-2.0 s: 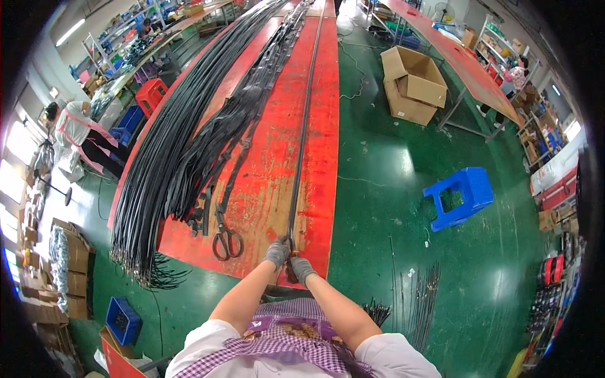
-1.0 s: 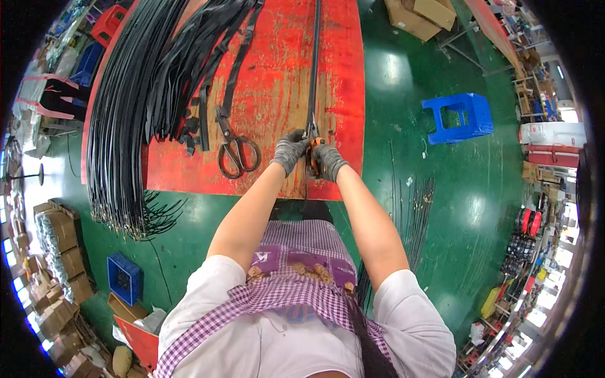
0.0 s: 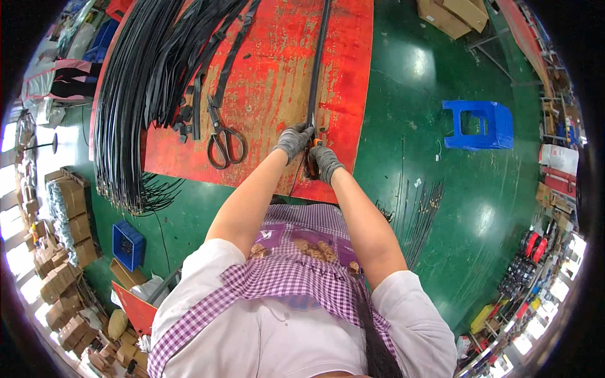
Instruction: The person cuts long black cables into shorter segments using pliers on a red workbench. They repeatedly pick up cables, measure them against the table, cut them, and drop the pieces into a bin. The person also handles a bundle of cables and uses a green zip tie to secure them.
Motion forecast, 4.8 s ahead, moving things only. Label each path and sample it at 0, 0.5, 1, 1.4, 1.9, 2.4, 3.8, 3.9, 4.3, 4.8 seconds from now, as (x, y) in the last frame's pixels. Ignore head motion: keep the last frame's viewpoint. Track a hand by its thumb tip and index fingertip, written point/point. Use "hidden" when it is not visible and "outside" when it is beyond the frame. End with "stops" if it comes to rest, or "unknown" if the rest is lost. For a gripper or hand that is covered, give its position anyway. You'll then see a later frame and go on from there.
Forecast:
orange-handled pliers: (315, 144) (316, 136) (317, 134) (315, 132) (312, 129) (313, 128) (315, 126) (313, 125) (322, 126) (328, 124)
long black sleeved cable: (320, 59) (321, 51) (320, 49) (327, 15) (329, 2) outside outside (324, 0) (338, 2) outside
left hand: (312, 130)/(311, 129) (309, 133)/(310, 131) (311, 128)/(312, 129) (313, 116)/(309, 118) (307, 117)/(304, 118) (306, 109)/(304, 114) (304, 132)/(305, 130) (302, 132)/(303, 130) (293, 188)/(290, 182) (272, 215)/(268, 208)
right hand: (310, 153)/(311, 155) (311, 146)/(309, 149) (311, 145)/(310, 150) (310, 131)/(310, 138) (306, 135)/(306, 135) (306, 132)/(308, 137) (312, 129)/(310, 131) (310, 127)/(306, 132) (309, 129)/(308, 131) (313, 126)/(311, 126)

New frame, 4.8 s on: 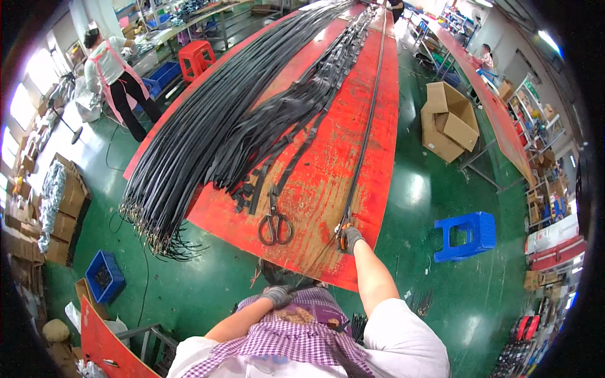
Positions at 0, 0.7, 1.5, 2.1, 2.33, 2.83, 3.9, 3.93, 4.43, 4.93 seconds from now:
orange-handled pliers: (343, 230) (338, 229) (339, 228) (335, 235) (335, 232) (335, 237) (331, 229) (331, 229) (333, 229) (328, 232)
long black sleeved cable: (368, 132) (351, 155) (350, 160) (350, 167) (347, 165) (360, 146) (357, 126) stops
left hand: (289, 295)/(285, 291) (295, 279)/(294, 279) (312, 263)/(309, 260) (330, 221)/(326, 225) (330, 224)/(328, 225) (328, 240)/(329, 241) (327, 211)/(326, 209) (326, 212)/(326, 209) (322, 231)/(323, 229) (315, 241)/(318, 244)
right hand: (331, 230)/(330, 230) (338, 236)/(334, 235) (337, 235)/(334, 236) (328, 245)/(327, 246) (329, 242)/(328, 243) (333, 242)/(331, 239) (324, 236)/(323, 237) stops

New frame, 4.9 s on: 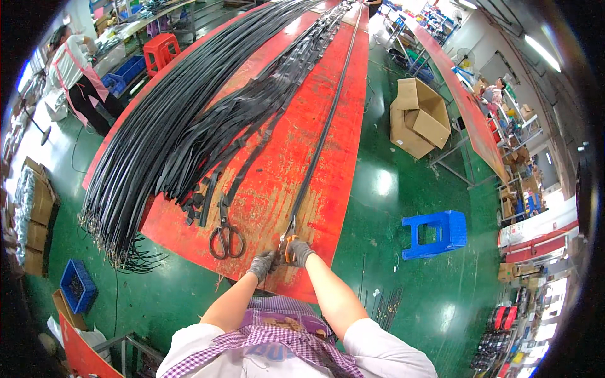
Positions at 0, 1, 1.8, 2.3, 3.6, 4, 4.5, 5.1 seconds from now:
orange-handled pliers: (290, 241) (276, 224) (268, 215) stops
large black scissors: (226, 235) (226, 235) (237, 252) (279, 277) (275, 280) (272, 281) (275, 280) (297, 323)
long black sleeved cable: (325, 132) (311, 148) (308, 171) (300, 184) (295, 196) (290, 201) stops
left hand: (275, 252)/(278, 254) (273, 283)/(275, 281) (264, 301)/(265, 299) (251, 297)/(250, 294) (262, 303)/(264, 302) (263, 308)/(266, 307) (263, 311)/(265, 311) (253, 306)/(255, 306)
right hand: (286, 248)/(285, 247) (269, 226)/(276, 224) (232, 263)/(242, 245) (275, 274)/(275, 280) (274, 271)/(271, 279) (274, 272)/(270, 281) (274, 272)/(273, 280) (296, 329)/(296, 323)

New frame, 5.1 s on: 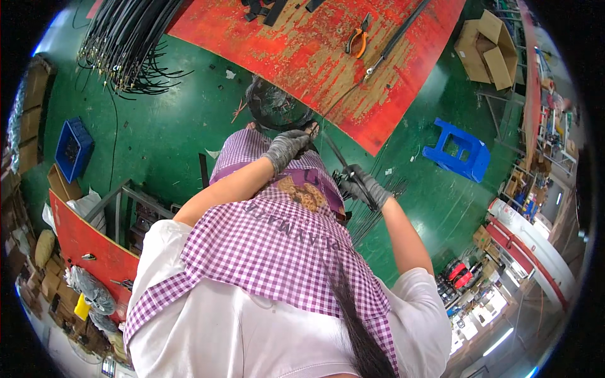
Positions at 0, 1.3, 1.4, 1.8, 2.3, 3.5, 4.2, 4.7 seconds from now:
large black scissors: (349, 172) (321, 145) (323, 139) (317, 68) stops
long black sleeved cable: (402, 31) (409, 25) (412, 21) (430, 26) (435, 11) outside hidden hidden
left hand: (309, 138)/(311, 138) (290, 144)/(292, 142) (284, 145)/(286, 142) (304, 117)/(305, 111) (364, 66)/(358, 48) (384, 21)/(382, 28) unknown
right hand: (345, 179)/(344, 172) (319, 154)/(324, 145) (313, 129)/(322, 117) (307, 91)/(315, 75) (358, 152)/(353, 151) (350, 128)/(363, 134) (339, 120)/(356, 131) (342, 122)/(358, 132)

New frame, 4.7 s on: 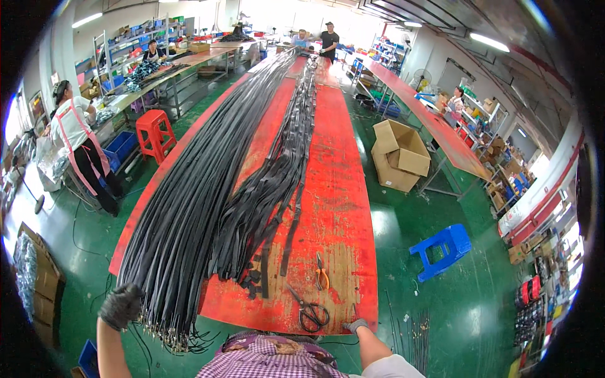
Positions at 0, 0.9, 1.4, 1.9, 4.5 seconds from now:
long black sleeved cable: (194, 161) (197, 183) (208, 195) (199, 247) hidden
left hand: (136, 290)/(137, 293) (165, 307)/(166, 305) (184, 332)/(183, 327) (184, 337)/(186, 337) (247, 301)/(246, 299)
right hand: (342, 325)/(357, 322) (336, 318)/(337, 318) (337, 318)/(339, 319) (342, 317)/(344, 318) (390, 254)/(401, 221)

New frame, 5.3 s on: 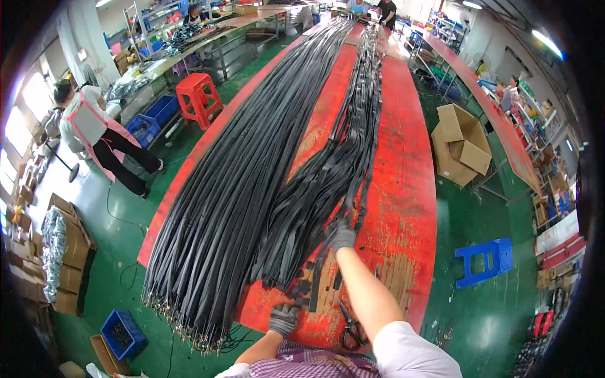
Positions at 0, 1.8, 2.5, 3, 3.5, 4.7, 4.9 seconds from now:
flat black sleeve strip: (362, 208) (400, 193) (400, 193) (400, 193) (400, 193) hidden hidden
left hand: (295, 314)/(295, 310) (349, 363)/(347, 359) outside outside outside (408, 368)/(404, 366) (426, 363)/(423, 360)
right hand: (343, 218)/(338, 219) (380, 327)/(377, 326) outside outside outside outside (420, 375)/(419, 373)

